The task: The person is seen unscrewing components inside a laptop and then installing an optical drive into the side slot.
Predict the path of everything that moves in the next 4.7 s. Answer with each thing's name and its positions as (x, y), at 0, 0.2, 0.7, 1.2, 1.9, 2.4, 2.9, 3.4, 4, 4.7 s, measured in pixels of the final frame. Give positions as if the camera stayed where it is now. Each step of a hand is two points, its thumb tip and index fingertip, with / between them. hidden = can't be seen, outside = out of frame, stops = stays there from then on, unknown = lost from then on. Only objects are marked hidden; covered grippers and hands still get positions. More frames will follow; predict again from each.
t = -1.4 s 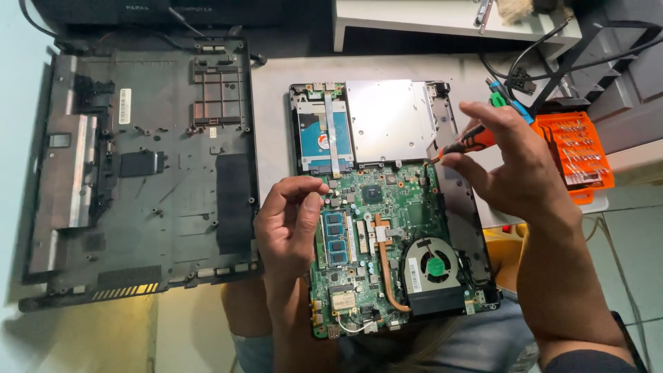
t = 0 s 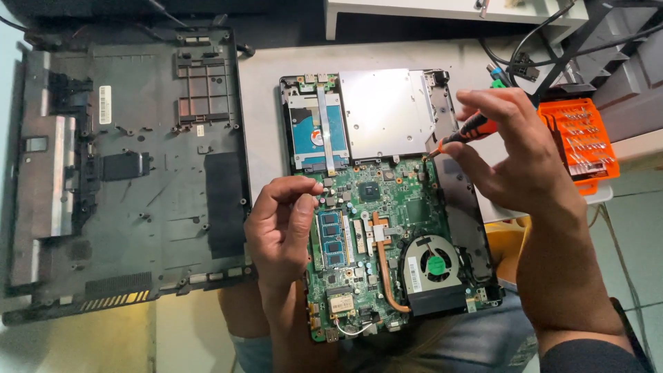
orange and black screwdriver: (469, 131) (468, 137) (467, 132) (467, 136) (471, 132) (471, 135) (468, 142) (531, 141) (607, 185) (625, 185)
left hand: (311, 204)/(309, 186) (310, 204)/(310, 186) (310, 205)/(310, 187) (308, 205)/(309, 188) (311, 207)/(312, 189) (314, 206)/(314, 188) (313, 207)/(314, 189) (340, 202)/(343, 184) (410, 170)/(417, 137) (375, 186)/(401, 159)
right hand: (448, 149)/(461, 95) (438, 154)/(456, 109) (457, 156)/(467, 99) (435, 150)/(466, 112) (443, 145)/(471, 100) (461, 151)/(476, 104) (460, 156)/(466, 118) (508, 155)/(574, 109) (602, 191)/(648, 156) (611, 197)/outside

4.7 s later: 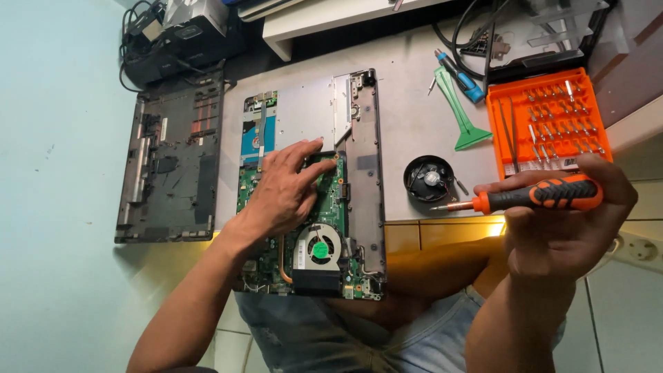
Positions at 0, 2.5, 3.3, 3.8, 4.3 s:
orange and black screwdriver: (526, 196) (485, 201) (534, 208) (416, 207) (377, 235)
left hand: (310, 187)/(333, 163) (311, 313)/(306, 227) (309, 314)/(288, 232) (252, 302)/(234, 270) (241, 306)/(230, 274)
right hand: (510, 209)/(586, 166) (500, 205)/(493, 189) (536, 206)/(542, 199) (423, 224)/(415, 189) (365, 299)/(360, 290)

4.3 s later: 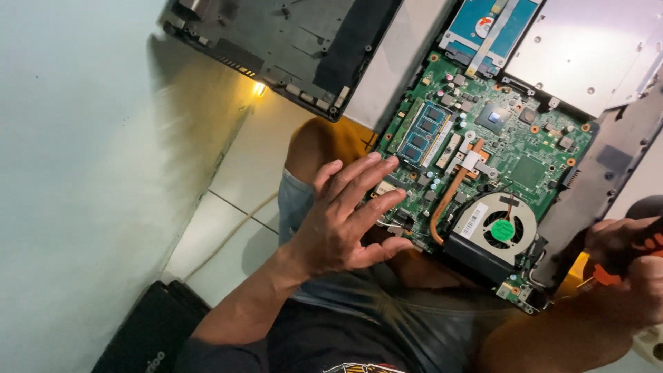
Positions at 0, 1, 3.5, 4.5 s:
orange and black screwdriver: (625, 254) (616, 273) hidden (629, 255)
left hand: (409, 242)/(402, 192) (408, 245)/(383, 164) (398, 254)/(375, 145) (395, 246)/(409, 174)
right hand: (543, 303)/(527, 285) (631, 273)/(626, 257) unknown

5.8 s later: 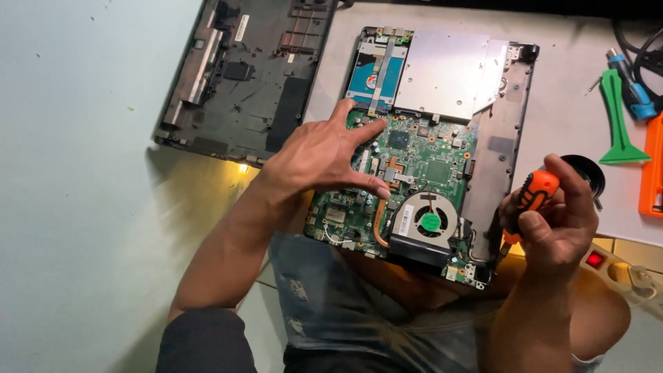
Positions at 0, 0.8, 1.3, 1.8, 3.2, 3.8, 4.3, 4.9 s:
orange and black screwdriver: (529, 201) (521, 203) (517, 202) (526, 206) (531, 200) (520, 221) (520, 215) (523, 209)
open laptop with exposed motherboard: (425, 153) (425, 153) (425, 153) (425, 153) (425, 153) (412, 165) stops
left hand: (387, 199)/(385, 117) (418, 210)/(433, 123) (441, 203)/(457, 121) (370, 200)/(367, 155) (332, 261)/(283, 210) (295, 241)/(308, 251) (294, 223)/(314, 226) (294, 229)/(311, 239)
right hand: (526, 214)/(552, 160) (522, 215)/(543, 161) (516, 216)/(538, 163) (526, 220)/(555, 167) (531, 215)/(523, 197) (530, 225)/(513, 216) (526, 224)/(510, 207) (527, 227)/(546, 163)

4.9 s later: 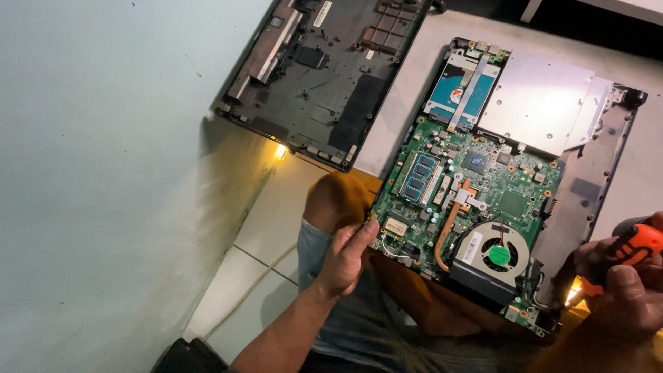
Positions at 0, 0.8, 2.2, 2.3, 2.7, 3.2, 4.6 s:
orange and black screwdriver: (620, 255) (616, 247) (615, 253) (617, 250) (618, 244) (617, 241) (611, 232)
black laptop bottom cover: (321, 75) (323, 66) (318, 91) (318, 89) (318, 82) (320, 74) (312, 68)
left hand: (372, 226)/(385, 240) (309, 149)/(317, 149) (277, 172)/(273, 168) (274, 170)/(256, 163) (294, 148)/(252, 132) (312, 109)/(296, 94) (343, 74)/(340, 71)
right hand: (621, 274)/(655, 213) (616, 263)/(658, 213) (614, 267)/(655, 216) (613, 268)/(653, 213) (615, 263)/(652, 205) (615, 262)/(650, 203) (610, 243)/(648, 196)

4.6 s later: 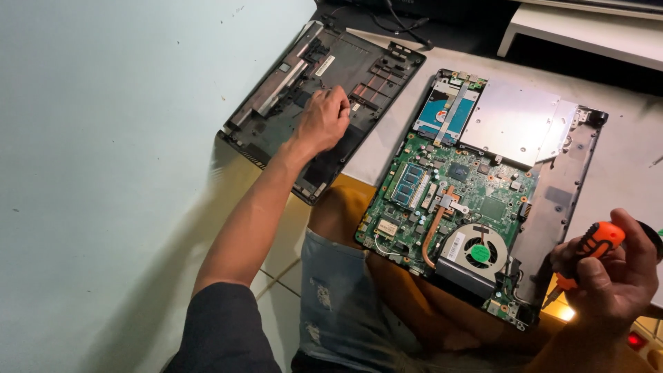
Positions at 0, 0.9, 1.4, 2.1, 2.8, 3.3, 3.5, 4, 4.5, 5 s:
orange and black screwdriver: (588, 250) (593, 253) (592, 252) (597, 256) (603, 258) (612, 268) (619, 281) outside (627, 346) outside
black laptop bottom cover: (321, 107) (323, 108) (321, 106) (325, 107) (335, 118) stops
open laptop with exposed motherboard: (483, 193) (483, 193) (483, 193) (483, 193) (483, 193) (497, 202) (497, 204) (486, 204) (483, 202) (479, 201)
left hand: (344, 111)/(341, 108) (356, 111)/(356, 110) (355, 116)/(361, 107) (402, 117)/(408, 116) (403, 171)/(407, 145) (400, 224)/(404, 212) (401, 222)/(409, 219) (396, 216)/(409, 218) (393, 214)/(407, 215) (385, 212)/(398, 214)
right hand: (588, 261)/(618, 215) (593, 265)/(623, 218) (591, 266)/(621, 217) (595, 269)/(625, 220) (602, 272)/(635, 225) (615, 283)/(644, 233) (613, 300)/(636, 246) outside outside/(621, 326) outside

